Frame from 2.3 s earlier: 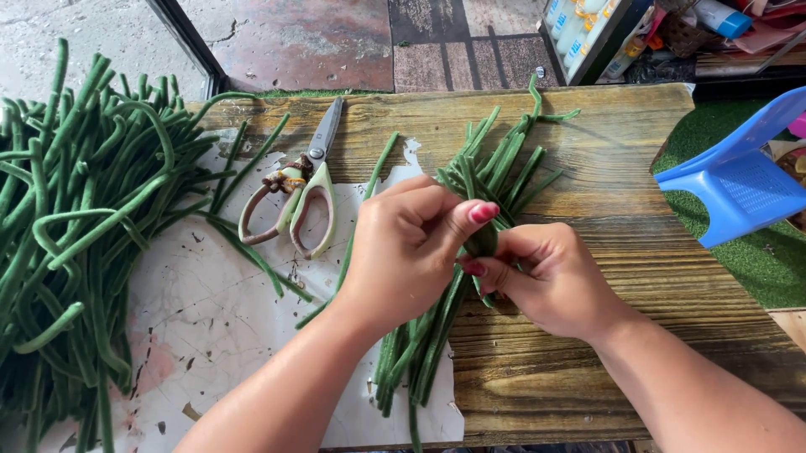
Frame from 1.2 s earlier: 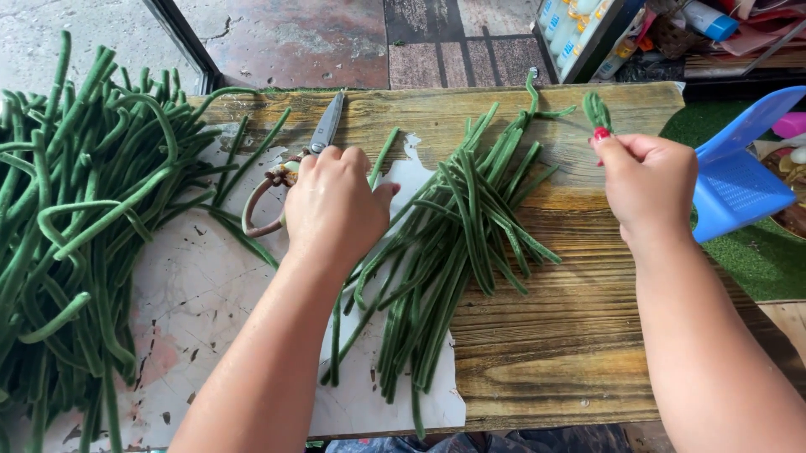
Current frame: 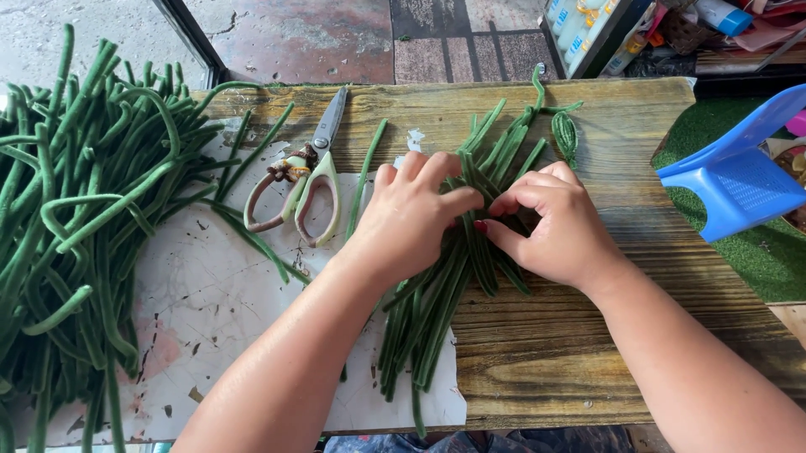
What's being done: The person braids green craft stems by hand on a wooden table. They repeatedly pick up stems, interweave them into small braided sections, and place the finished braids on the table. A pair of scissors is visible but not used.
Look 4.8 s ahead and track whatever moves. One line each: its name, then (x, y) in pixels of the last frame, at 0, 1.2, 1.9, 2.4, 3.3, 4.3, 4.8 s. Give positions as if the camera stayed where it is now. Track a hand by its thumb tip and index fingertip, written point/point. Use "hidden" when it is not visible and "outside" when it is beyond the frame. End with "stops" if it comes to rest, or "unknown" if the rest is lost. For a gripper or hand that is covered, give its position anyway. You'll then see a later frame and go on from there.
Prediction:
green stem bunch for braided leaf: (489, 211) (510, 183) (514, 188) (507, 185) (506, 188) (500, 212) (479, 189)
left hand: (444, 223)/(464, 205) (487, 208)/(482, 206) (491, 216)/(488, 214) (483, 212)/(484, 211) (472, 219)/(477, 189) (479, 212)/(484, 208) (461, 191)/(461, 193)
right hand: (485, 227)/(496, 215) (489, 206)/(484, 191) (497, 205)/(494, 201) (510, 190)/(503, 195) (508, 193)/(501, 193) (480, 236)/(479, 236) (483, 221)/(498, 201)

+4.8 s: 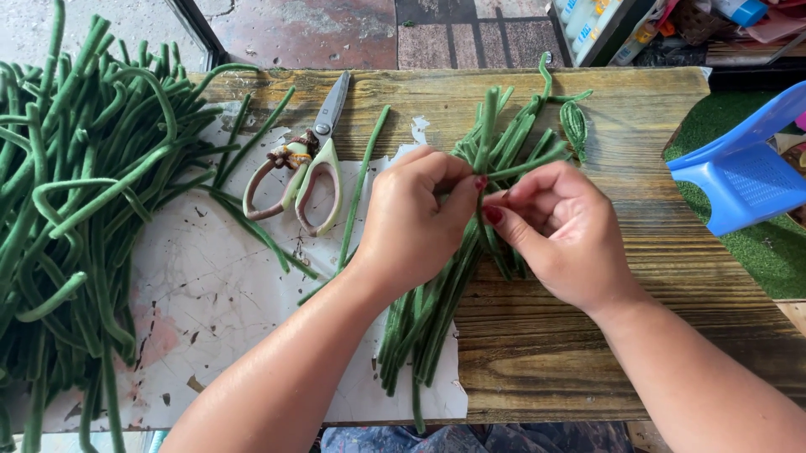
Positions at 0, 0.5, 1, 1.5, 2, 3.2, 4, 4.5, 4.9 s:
green stem bunch for braided leaf: (486, 179) (492, 177) (503, 184) (534, 228) (530, 239) (512, 237) (477, 211) (476, 212) (466, 205)
left hand: (469, 180)/(468, 182) (482, 191)/(477, 200) (483, 206)/(481, 208) (485, 215)/(482, 212) (493, 225)/(496, 216) (440, 186)/(441, 176) (425, 193)/(418, 186) (428, 192)/(405, 189) (418, 174)/(389, 174)
right hand: (490, 212)/(506, 191) (490, 228)/(521, 176) (497, 220)/(483, 177) (532, 254)/(506, 261) (534, 269)/(512, 271) (555, 178)/(491, 229) (501, 223)/(494, 227) (517, 221)/(500, 217) (502, 234)/(485, 225)

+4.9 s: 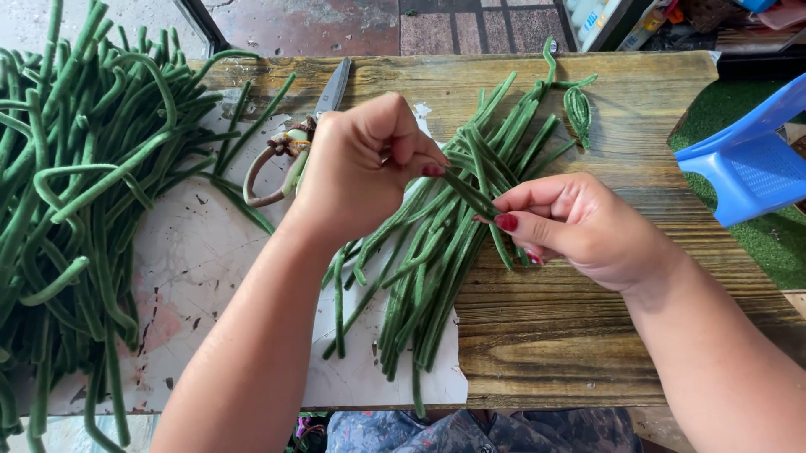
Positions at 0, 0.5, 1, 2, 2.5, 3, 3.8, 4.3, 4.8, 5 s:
green stem bunch for braided leaf: (471, 195) (501, 211) (520, 234) (506, 213) (509, 204) (528, 207) (504, 191) (500, 205) (500, 207) (504, 201)
left hand: (422, 162)/(393, 162) (488, 187)/(503, 199) (462, 240)/(462, 238) (481, 212)/(460, 229) (507, 213)/(512, 184) (509, 223)/(517, 199) (511, 215)/(499, 151) (472, 222)/(501, 163) (488, 226)/(454, 241) (489, 228)/(453, 237)
right hand: (508, 225)/(490, 216) (505, 219)/(495, 214) (497, 243)/(490, 246) (507, 222)/(501, 221) (520, 206)/(501, 200) (509, 223)/(504, 198) (515, 192)/(513, 161) (510, 194)/(510, 213) (511, 197)/(513, 207) (514, 194)/(513, 203)

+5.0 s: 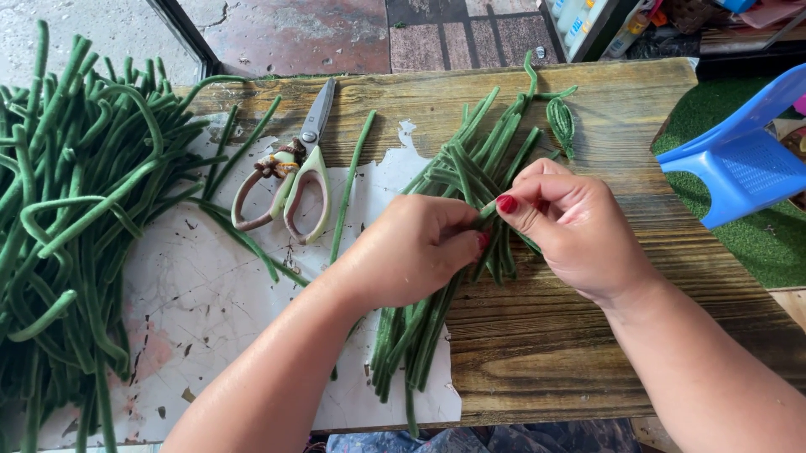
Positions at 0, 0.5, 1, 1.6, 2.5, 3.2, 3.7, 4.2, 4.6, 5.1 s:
green stem bunch for braided leaf: (489, 211) (485, 216) (479, 220) (490, 222) (506, 231) (532, 228) (549, 237) (579, 216) (583, 210) (574, 211)
left hand: (475, 239)/(439, 250) (465, 241)/(433, 251) (478, 240)/(446, 248) (503, 249)/(436, 262) (526, 259)/(531, 295) (518, 274)/(500, 327) (513, 279)/(499, 313) (525, 238)/(525, 202) (514, 235)/(524, 213) (518, 239)/(519, 206)
right hand: (499, 204)/(498, 213) (498, 206)/(502, 219) (501, 207)/(498, 208) (504, 210)/(511, 226) (525, 206)/(547, 230) (499, 235)/(541, 268) (498, 232)/(533, 272) (539, 196)/(568, 242) (540, 192)/(540, 236) (535, 200)/(560, 244)

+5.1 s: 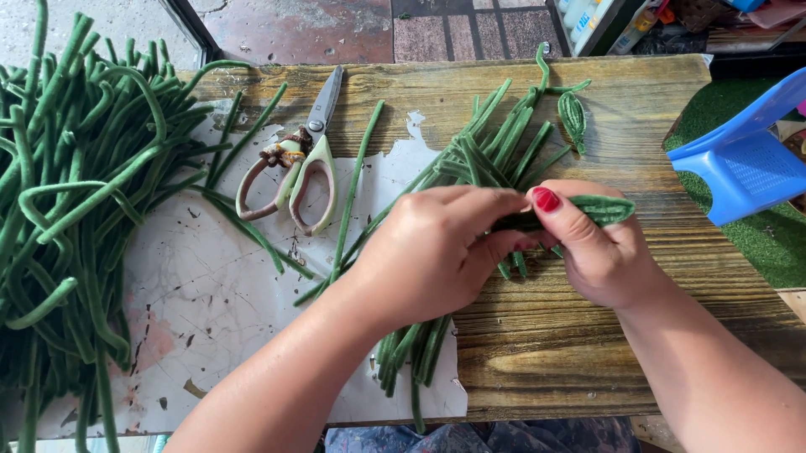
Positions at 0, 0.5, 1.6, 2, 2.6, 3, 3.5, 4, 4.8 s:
green stem bunch for braided leaf: (582, 210) (590, 198) (586, 206) (577, 204) (568, 194) (559, 190) (550, 189) (555, 194) (554, 240)
left hand: (524, 237)/(526, 203) (510, 215)/(503, 217) (525, 215)/(509, 242) (522, 228)/(524, 225) (516, 224)/(519, 227) (525, 222)/(515, 225) (527, 218)/(520, 215) (525, 228)/(532, 215) (509, 205)/(496, 223)
right hand: (542, 198)/(566, 243) (560, 186)/(541, 198) (560, 187)/(557, 238) (545, 180)/(553, 233) (528, 221)/(533, 181) (531, 186)/(547, 225) (522, 196)/(563, 229) (525, 198)/(565, 234) (512, 223)/(536, 256)

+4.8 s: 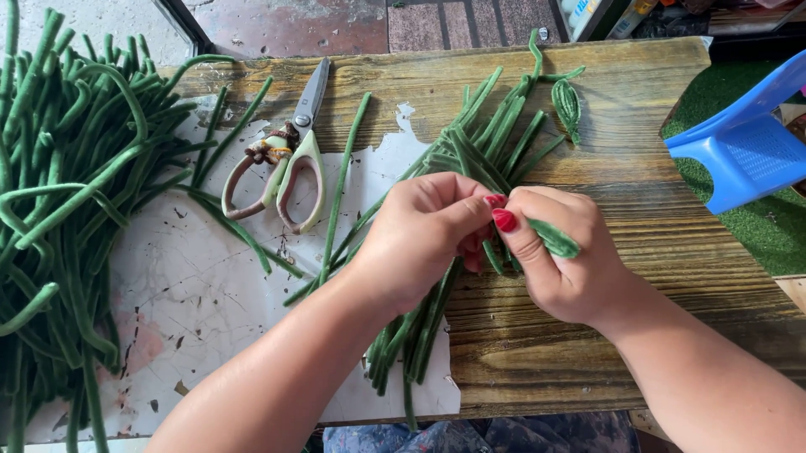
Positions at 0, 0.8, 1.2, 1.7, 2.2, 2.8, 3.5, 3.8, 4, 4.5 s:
green stem bunch for braided leaf: (545, 235) (537, 205) (572, 217) (554, 192) (550, 214) (514, 146) (470, 186) (467, 185) (471, 177) (589, 107)
left hand: (500, 200)/(487, 218) (487, 222)/(488, 234) (505, 248)/(498, 254) (485, 211)/(476, 222) (506, 253)/(499, 257) (499, 209)/(481, 222) (475, 153)/(448, 196) (476, 153)/(452, 196) (470, 147)/(473, 151) (435, 179)/(403, 153)
right hand: (502, 218)/(527, 251) (498, 200)/(532, 240) (529, 219)/(549, 249) (508, 184)/(540, 229) (509, 222)/(542, 256) (500, 185)/(497, 191) (474, 217)/(479, 223) (476, 215)/(481, 232) (487, 206)/(488, 211) (589, 127)/(600, 129)

